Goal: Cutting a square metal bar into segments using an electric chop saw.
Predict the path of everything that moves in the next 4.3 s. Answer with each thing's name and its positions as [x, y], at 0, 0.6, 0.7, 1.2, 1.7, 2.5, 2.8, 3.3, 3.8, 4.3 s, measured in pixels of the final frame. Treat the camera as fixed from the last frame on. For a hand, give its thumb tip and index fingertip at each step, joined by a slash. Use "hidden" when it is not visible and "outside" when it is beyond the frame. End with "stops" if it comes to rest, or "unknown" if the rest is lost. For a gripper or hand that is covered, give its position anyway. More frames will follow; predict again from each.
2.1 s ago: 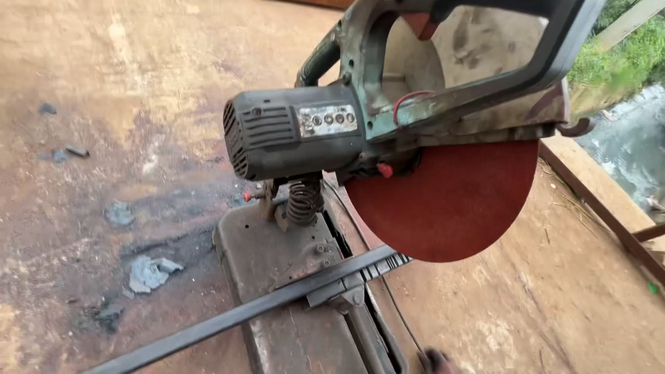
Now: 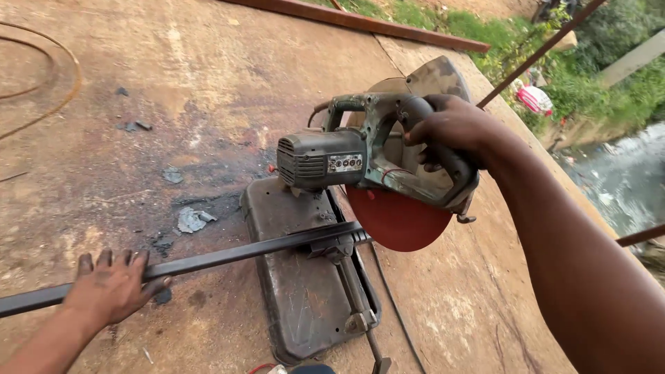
electric chop saw with red disc: [379, 171] [384, 179] [388, 176] [382, 178] [379, 178] [379, 183] [379, 185] [378, 186] [372, 186] [363, 197]
long square metal bar: hidden [198, 254] [197, 252] [187, 253] [181, 254] [179, 257] [185, 250] [192, 246] [193, 246] [240, 244]
right hand: [413, 145]/[420, 124] [419, 154]/[423, 113] [418, 154]/[422, 113] [417, 156]/[422, 115] [415, 158]/[420, 117] [413, 165]/[419, 125] [414, 169]/[419, 129] [413, 174]/[421, 136] stops

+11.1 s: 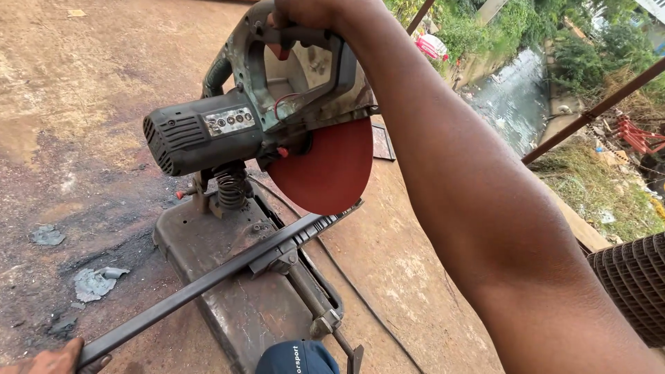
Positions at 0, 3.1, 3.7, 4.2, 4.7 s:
electric chop saw with red disc: [281, 119] [289, 165] [291, 167] [285, 128] [282, 127]
long square metal bar: [187, 294] hidden [183, 255] [152, 298] [181, 289]
right hand: [280, 40]/[279, 53] [311, 159]/[302, 120] [313, 156]/[305, 117] [291, 56]/[284, 24] [287, 49]/[286, 44]

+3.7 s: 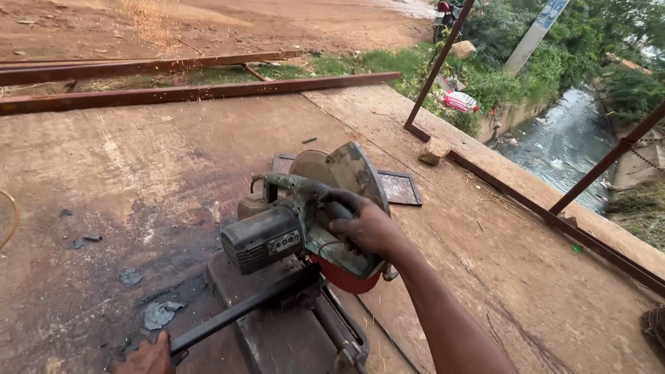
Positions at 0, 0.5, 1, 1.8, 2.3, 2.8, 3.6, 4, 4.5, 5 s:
electric chop saw with red disc: [315, 234] [309, 200] [309, 199] [311, 222] [320, 220] [318, 220] [318, 228] [316, 228] [317, 230] [314, 196]
long square metal bar: [234, 314] [207, 355] [228, 345] [198, 340] [215, 324] [227, 313] [188, 336] [176, 343] [175, 344] [184, 352]
left hand: [164, 336]/[153, 343] outside [212, 352]/[204, 358] [229, 329]/[209, 327] unknown
right hand: [332, 223]/[325, 190] [308, 148]/[301, 125] [304, 143]/[305, 138] [330, 204]/[317, 160] [336, 204]/[319, 173] [336, 210]/[321, 182] [336, 222]/[327, 192] [336, 223]/[327, 197] [339, 225]/[332, 198] [316, 154]/[311, 127]

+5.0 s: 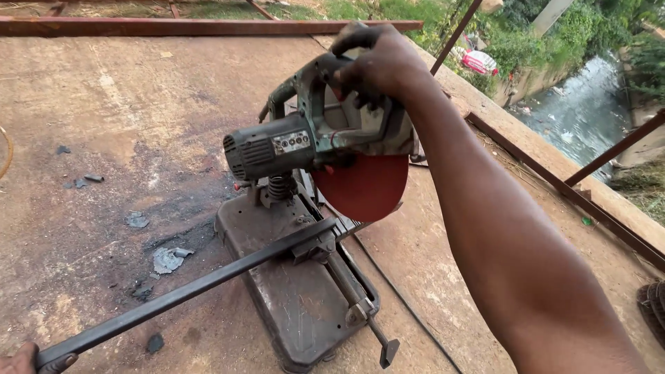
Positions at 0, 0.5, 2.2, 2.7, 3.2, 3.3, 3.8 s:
electric chop saw with red disc: [332, 138] [329, 142] [326, 151] stops
long square metal bar: [187, 292] [196, 289] [272, 273] stops
left hand: [81, 349]/[55, 349] [161, 315]/[142, 324] outside outside/[383, 371] outside outside outside

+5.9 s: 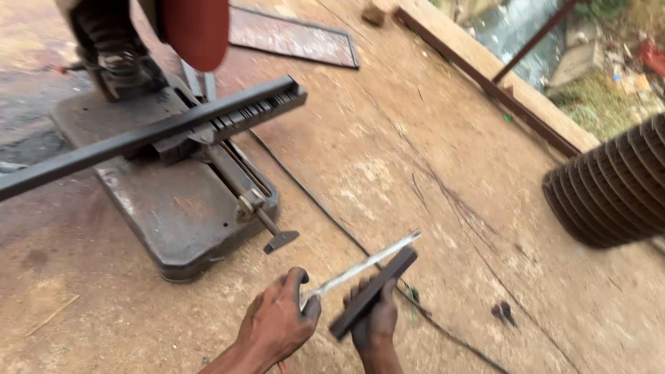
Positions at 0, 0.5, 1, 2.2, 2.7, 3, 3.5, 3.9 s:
electric chop saw with red disc: [146, 26] [146, 26] outside outside outside outside outside [177, 10]
long square metal bar: [146, 135] [146, 135] [102, 168] outside outside outside outside outside
short square metal bar segment: [373, 293] [344, 321] hidden hidden hidden hidden hidden hidden
tape measure with red strap: [304, 305] [151, 293] stops
left hand: [313, 299]/[298, 282] [178, 299]/[172, 281] outside outside outside outside outside outside
right hand: [399, 281]/[375, 278] [348, 300]/[346, 291] outside outside outside outside outside outside

